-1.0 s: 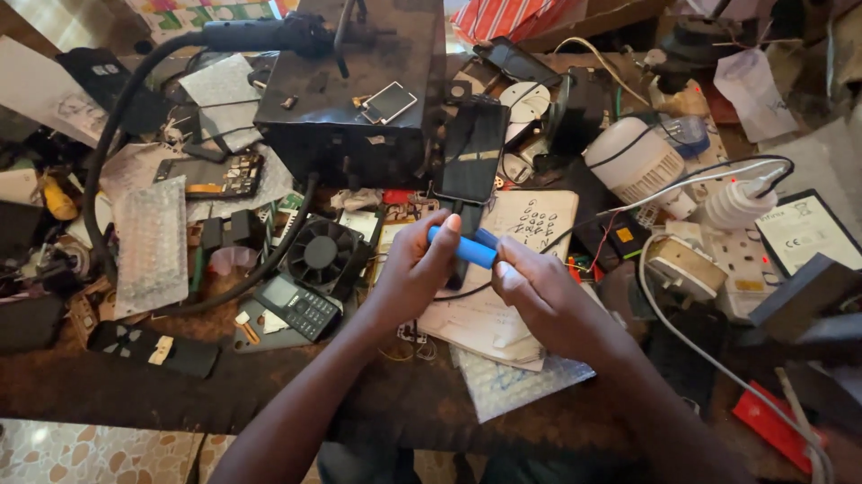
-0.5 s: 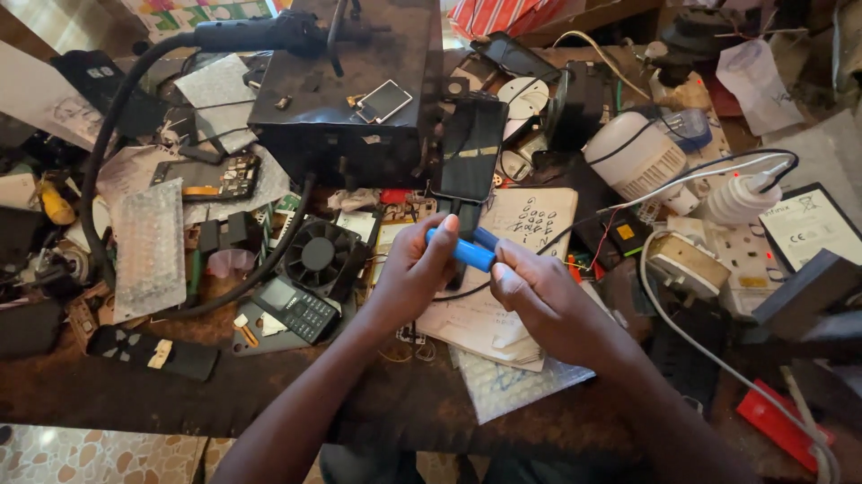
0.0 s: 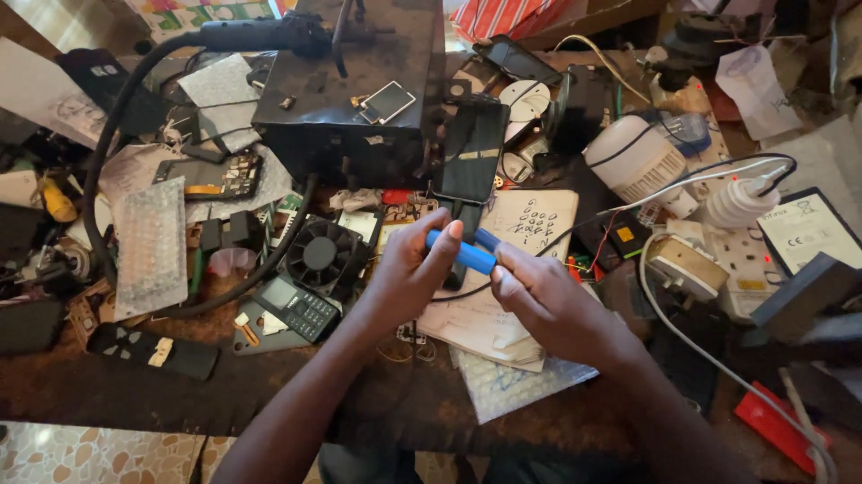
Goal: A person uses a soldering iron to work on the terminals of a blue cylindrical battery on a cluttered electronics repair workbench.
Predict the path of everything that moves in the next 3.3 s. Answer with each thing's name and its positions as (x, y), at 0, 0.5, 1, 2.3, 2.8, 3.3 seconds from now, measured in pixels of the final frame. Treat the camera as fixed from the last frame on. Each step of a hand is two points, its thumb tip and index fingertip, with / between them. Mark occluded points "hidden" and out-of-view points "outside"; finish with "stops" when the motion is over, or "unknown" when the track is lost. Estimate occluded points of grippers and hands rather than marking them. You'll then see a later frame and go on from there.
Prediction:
blue cylindrical battery: (463, 251) (467, 248) (501, 315) (495, 310) (479, 290) (483, 300)
blue cylindrical battery: (486, 239) (487, 239) (499, 254) (504, 259) (495, 265) (493, 260)
left hand: (459, 225)/(455, 260) (462, 228)/(461, 257) (489, 196)/(495, 160) (496, 244)/(496, 219) (492, 302)/(487, 288) (487, 310)/(474, 291)
right hand: (500, 267)/(502, 294) (500, 268)/(500, 273) (501, 318)/(505, 299) (504, 307)/(510, 301) (495, 277)/(485, 268) (522, 261)/(514, 259)

